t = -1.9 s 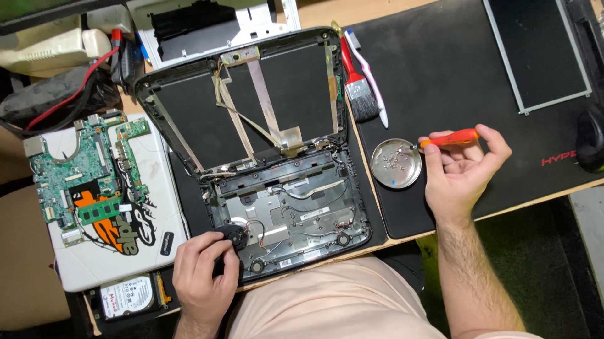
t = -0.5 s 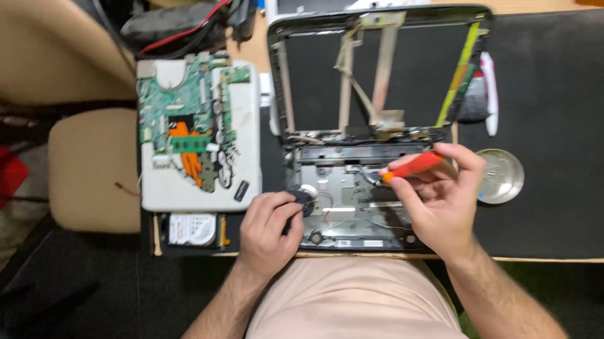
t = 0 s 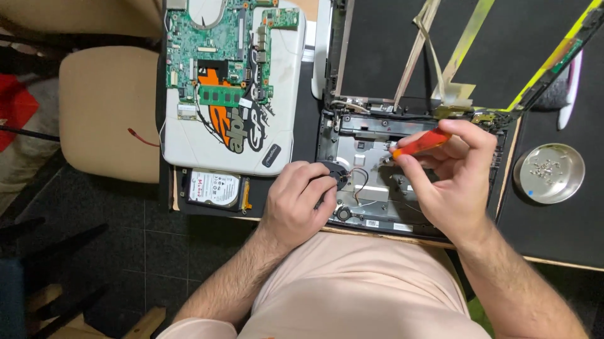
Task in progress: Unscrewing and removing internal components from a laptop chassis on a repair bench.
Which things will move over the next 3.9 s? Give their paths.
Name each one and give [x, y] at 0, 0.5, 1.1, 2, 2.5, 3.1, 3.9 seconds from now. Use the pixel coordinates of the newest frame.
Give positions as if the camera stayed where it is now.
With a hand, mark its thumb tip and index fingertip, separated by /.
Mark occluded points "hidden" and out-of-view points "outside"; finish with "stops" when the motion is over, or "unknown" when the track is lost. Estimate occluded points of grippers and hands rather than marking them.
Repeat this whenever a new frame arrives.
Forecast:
red and orange screwdriver: [418, 145] [468, 138] [364, 139] [353, 121] [354, 121] [365, 122] [364, 136]
left hand: [332, 181]/[332, 180] [331, 183]/[330, 181] [325, 187]/[320, 192] [333, 189]/[326, 181] [334, 190]/[326, 180] [330, 164]/[329, 160] [329, 162]/[327, 160]
right hand: [402, 158]/[442, 129] [447, 140]/[507, 121] [356, 156]/[376, 116] [346, 135]/[366, 100] [346, 135]/[364, 99] [355, 140]/[382, 96] [350, 154]/[387, 120]

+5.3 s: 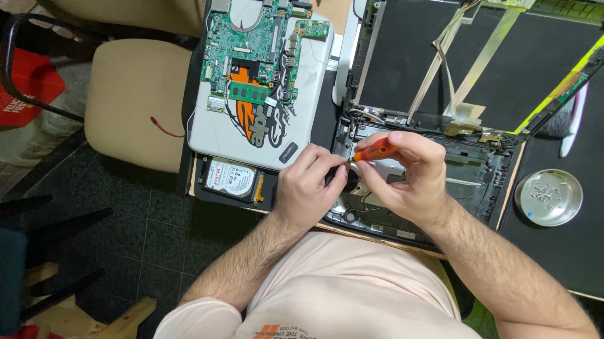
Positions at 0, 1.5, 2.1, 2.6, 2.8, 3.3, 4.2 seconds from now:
red and orange screwdriver: [374, 152] [363, 143] [362, 146] [360, 148] [359, 148] [349, 161] [345, 163]
left hand: [342, 162]/[343, 161] [344, 178]/[336, 184] [356, 190]/[341, 176] [357, 192]/[341, 177] [356, 190]/[342, 174] [358, 189]/[344, 167] [334, 190]/[328, 185]
right hand: [355, 164]/[392, 130] [356, 154]/[374, 125] [355, 153]/[369, 132] [353, 156]/[366, 134] [352, 156]/[364, 135] [349, 160]/[347, 148] [342, 164]/[340, 154]

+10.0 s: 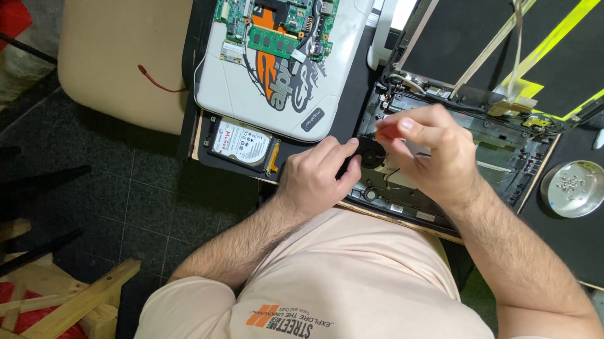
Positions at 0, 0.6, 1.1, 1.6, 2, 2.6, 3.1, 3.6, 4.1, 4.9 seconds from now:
red and orange screwdriver: [389, 130] [388, 131] [391, 133] [389, 133] [389, 133] [391, 137] [388, 135] [386, 132] [391, 128] [494, 111]
right hand: [382, 131]/[399, 119] [373, 133]/[393, 121] [385, 131]/[407, 123] [373, 136]/[395, 124] [379, 132]/[399, 124] [383, 132]/[403, 125] [380, 134]/[397, 127] [379, 133]/[394, 123] [385, 129]/[400, 118] [475, 118]/[522, 85]

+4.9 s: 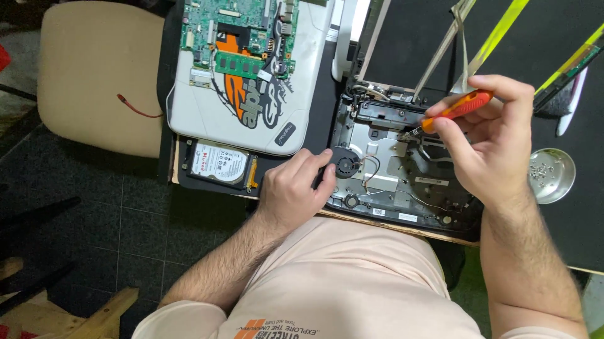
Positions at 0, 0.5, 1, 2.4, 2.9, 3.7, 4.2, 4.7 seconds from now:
red and orange screwdriver: [453, 111] [450, 118] [454, 124] [438, 143] [434, 163] [427, 171] [424, 174] [421, 172]
left hand: [328, 164]/[329, 153] [328, 164]/[329, 154] [331, 169]/[333, 165] [386, 166]/[382, 168] [380, 166]/[378, 168] [381, 170]/[378, 167] [381, 170]/[379, 171] [317, 169]/[321, 167]
right hand: [437, 119]/[473, 86] [432, 126]/[467, 99] [437, 132]/[479, 103] [419, 151]/[461, 121] [414, 172]/[473, 154] [407, 177]/[454, 171] [407, 178]/[445, 174] [405, 181]/[466, 172]

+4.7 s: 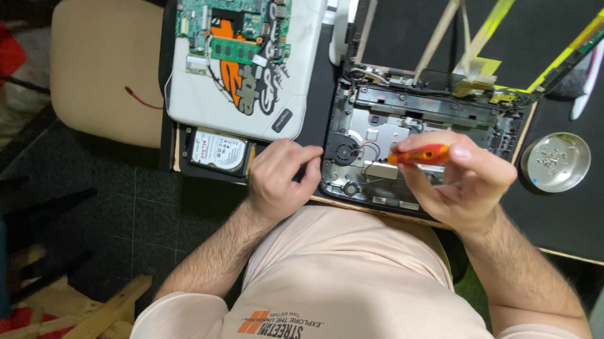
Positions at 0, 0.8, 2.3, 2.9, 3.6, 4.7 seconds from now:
red and orange screwdriver: [418, 155] [357, 155] [351, 160] [353, 157] [359, 154] [414, 168]
left hand: [314, 154]/[318, 152] [322, 173]/[327, 166] [322, 173]/[330, 165] [325, 174]/[330, 167] [321, 174]/[333, 164] [336, 174]/[334, 163]
right hand: [403, 165]/[462, 153] [351, 158]/[370, 144] [347, 164]/[359, 156] [347, 160]/[360, 150] [352, 160]/[375, 143] [395, 176]/[449, 167]

